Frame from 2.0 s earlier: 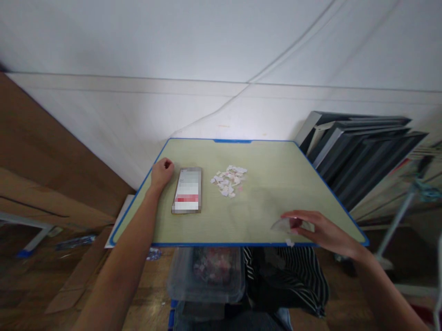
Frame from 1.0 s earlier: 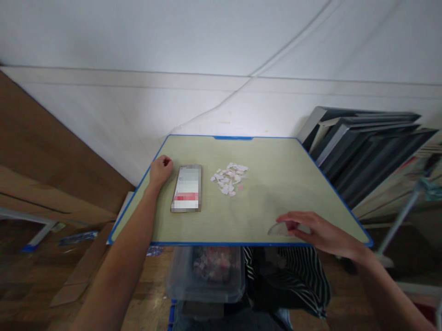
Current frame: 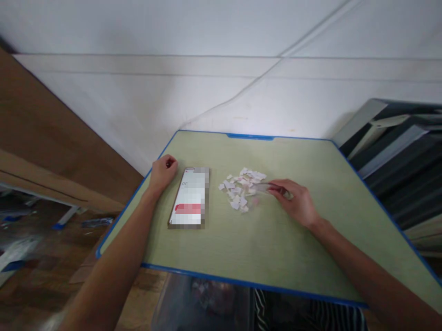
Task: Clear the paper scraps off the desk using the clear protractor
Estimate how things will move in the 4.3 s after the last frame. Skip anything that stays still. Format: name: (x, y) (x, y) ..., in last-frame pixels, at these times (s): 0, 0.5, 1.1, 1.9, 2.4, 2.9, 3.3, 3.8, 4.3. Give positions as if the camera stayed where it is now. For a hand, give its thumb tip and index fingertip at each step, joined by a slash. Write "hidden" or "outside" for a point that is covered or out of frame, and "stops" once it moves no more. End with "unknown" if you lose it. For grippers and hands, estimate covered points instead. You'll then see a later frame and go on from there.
clear plastic protractor: (264, 188) (272, 211) (269, 201) (267, 209) (262, 223) (267, 225) (274, 238) (257, 229) (235, 252)
right hand: (269, 190)/(268, 188) (278, 205)/(273, 208) (277, 203)/(271, 207) (276, 211)/(279, 221) (271, 222)/(272, 232) (277, 225)/(282, 235) (280, 238)/(286, 247) (270, 230)/(274, 240) (250, 255)/(254, 263)

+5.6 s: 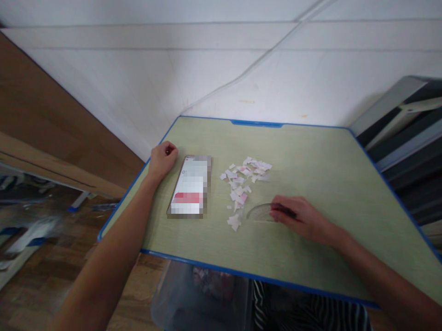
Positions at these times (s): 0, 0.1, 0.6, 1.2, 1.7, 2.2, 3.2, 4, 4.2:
clear plastic protractor: (261, 212) (261, 206) (258, 217) (254, 228) (254, 211) (253, 216) (261, 218) (265, 213) (262, 220)
right hand: (269, 208)/(276, 217) (270, 206)/(275, 214) (267, 212)/(273, 221) (262, 224)/(270, 233) (262, 213)/(265, 222) (266, 214)/(268, 224) (270, 218)/(275, 228) (275, 211)/(280, 224) (272, 217)/(278, 229)

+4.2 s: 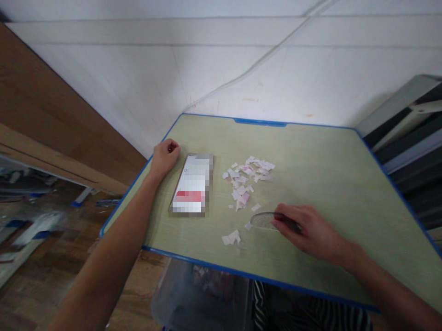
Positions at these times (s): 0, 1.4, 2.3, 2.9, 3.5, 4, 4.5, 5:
clear plastic protractor: (264, 220) (266, 211) (262, 219) (260, 224) (260, 224) (260, 224) (266, 213) (264, 218)
right hand: (274, 217)/(280, 230) (276, 208)/(279, 220) (273, 216)/(276, 227) (271, 221)/(275, 233) (270, 222)/(276, 234) (270, 221)/(276, 233) (278, 212)/(280, 224) (273, 213)/(276, 225)

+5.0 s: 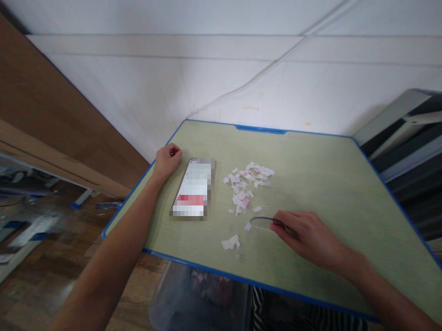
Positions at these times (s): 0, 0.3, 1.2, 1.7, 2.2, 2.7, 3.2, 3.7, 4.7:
clear plastic protractor: (263, 223) (271, 217) (260, 236) (264, 229) (273, 248) (262, 240) (239, 235) (249, 241) (248, 229)
right hand: (272, 218)/(276, 230) (279, 216)/(284, 229) (269, 232)/(276, 244) (274, 230)/(282, 243) (275, 244)/(289, 258) (270, 238)/(280, 250) (250, 239)/(258, 248) (256, 241)/(264, 253) (256, 230)/(259, 239)

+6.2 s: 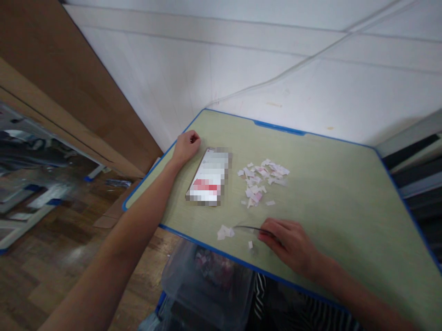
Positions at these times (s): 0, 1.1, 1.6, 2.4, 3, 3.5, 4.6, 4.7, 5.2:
clear plastic protractor: (248, 230) (243, 237) (268, 217) (265, 211) (266, 208) (251, 233) (261, 240) (256, 234) (257, 222)
right hand: (257, 233)/(258, 240) (258, 242)/(254, 250) (285, 216)/(283, 223) (282, 212)/(278, 218) (282, 212)/(277, 219) (269, 232)/(266, 242) (276, 234)/(274, 245) (274, 231)/(271, 241) (274, 226)/(272, 234)

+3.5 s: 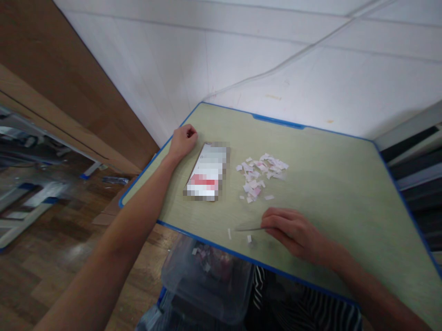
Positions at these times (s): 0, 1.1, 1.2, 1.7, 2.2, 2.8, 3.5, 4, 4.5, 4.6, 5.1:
clear plastic protractor: (249, 227) (260, 234) (255, 228) (256, 217) (252, 208) (254, 204) (267, 209) (264, 207) (270, 203) (268, 203) (268, 211)
right hand: (267, 226)/(265, 236) (274, 228)/(272, 238) (272, 225)/(270, 235) (273, 221)/(270, 228) (266, 215)/(260, 219) (267, 211)/(261, 216) (284, 209)/(284, 218) (282, 206)/(277, 212) (285, 204)/(284, 212) (285, 205)/(285, 213) (284, 210)/(285, 220)

